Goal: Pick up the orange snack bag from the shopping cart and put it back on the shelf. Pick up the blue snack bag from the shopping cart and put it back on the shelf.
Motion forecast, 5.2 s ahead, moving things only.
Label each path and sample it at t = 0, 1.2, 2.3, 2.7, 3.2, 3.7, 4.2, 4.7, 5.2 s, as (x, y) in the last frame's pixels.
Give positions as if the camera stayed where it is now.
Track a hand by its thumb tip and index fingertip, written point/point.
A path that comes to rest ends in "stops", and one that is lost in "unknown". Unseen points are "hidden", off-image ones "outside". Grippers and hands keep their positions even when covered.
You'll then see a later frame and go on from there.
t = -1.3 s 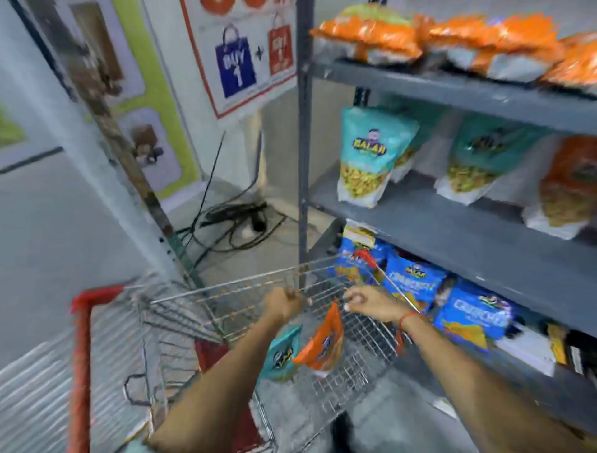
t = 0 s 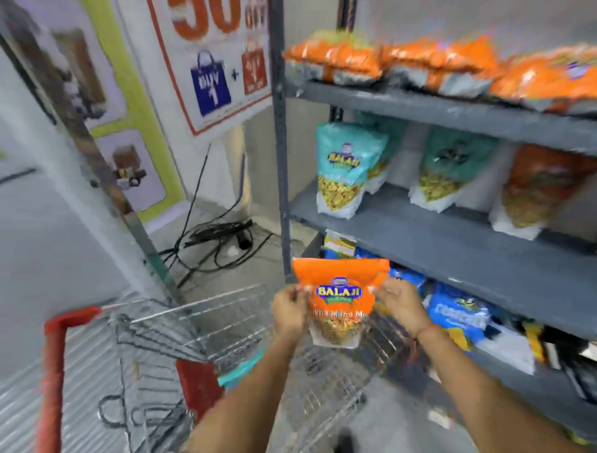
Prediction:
orange Balaji Tikha Mitha Mix snack bag: (339, 302) (529, 228) (543, 238) (548, 239) stops
teal Balaji Khatta Mitha Mix snack bag: (241, 371) (241, 371) (241, 371) (241, 371) (258, 359) (262, 353) (309, 279) (467, 139) (463, 182)
left hand: (309, 289)/(311, 299) (521, 182)/(511, 192) (507, 189)/(504, 189) (295, 213)/(288, 216) (244, 402)/(234, 400) (237, 377)/(238, 381) (278, 266)/(280, 270) (396, 107)/(392, 107) (415, 142)/(412, 146)
right hand: (370, 291)/(378, 304) outside outside (365, 205)/(366, 196) (294, 355)/(285, 343) (285, 349)/(284, 345) (343, 270)/(346, 275) (507, 124)/(506, 140) (502, 169)/(504, 183)

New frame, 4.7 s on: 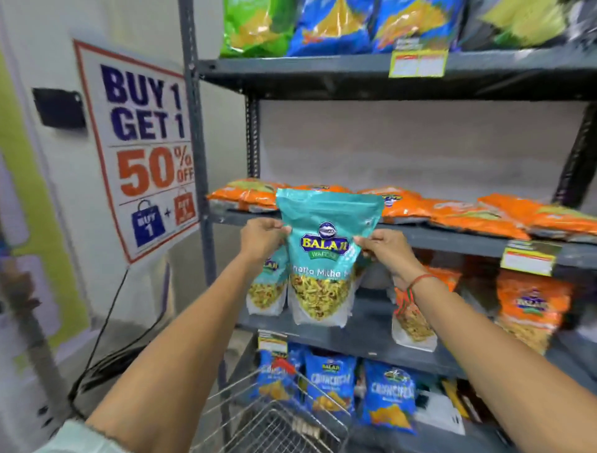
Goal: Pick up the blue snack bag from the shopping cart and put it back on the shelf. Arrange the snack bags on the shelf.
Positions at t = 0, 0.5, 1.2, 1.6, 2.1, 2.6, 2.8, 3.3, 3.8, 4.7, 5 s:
teal Balaji Khatta Mitha Mix snack bag: (325, 255) (338, 277) (345, 280) stops
left hand: (290, 232)/(287, 234) (309, 251)/(308, 254) (323, 268)/(322, 268) (336, 307)/(327, 297) (331, 320)/(321, 308) (380, 318)/(371, 306) (401, 336)/(389, 325) (407, 337)/(398, 325) (443, 343)/(435, 340) (498, 357)/(482, 340) (419, 339)/(414, 324)
right hand: (354, 239)/(357, 248) (365, 263)/(369, 272) (363, 275)/(365, 283) (354, 304)/(359, 292) (344, 326)/(347, 309) (392, 333)/(403, 317) (433, 351)/(444, 341) (425, 342)/(429, 328) (500, 346)/(509, 343) (525, 360)/(554, 352) (470, 355)/(490, 354)

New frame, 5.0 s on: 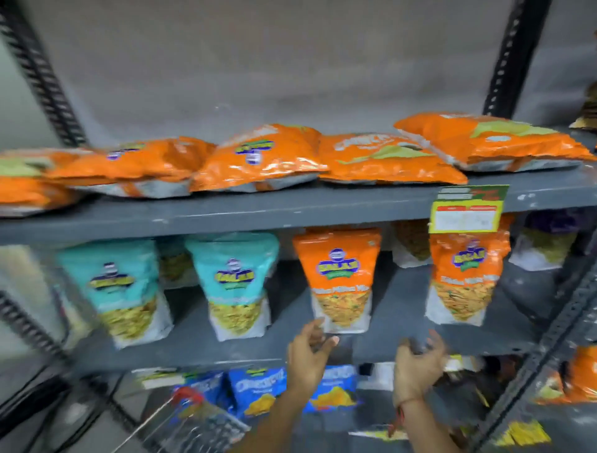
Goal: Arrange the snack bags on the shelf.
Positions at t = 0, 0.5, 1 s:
left hand: (337, 342)/(329, 322) (112, 355)/(99, 348) (131, 335)/(117, 326)
right hand: (401, 342)/(425, 334) (161, 357)/(171, 331) (150, 333)/(160, 317)

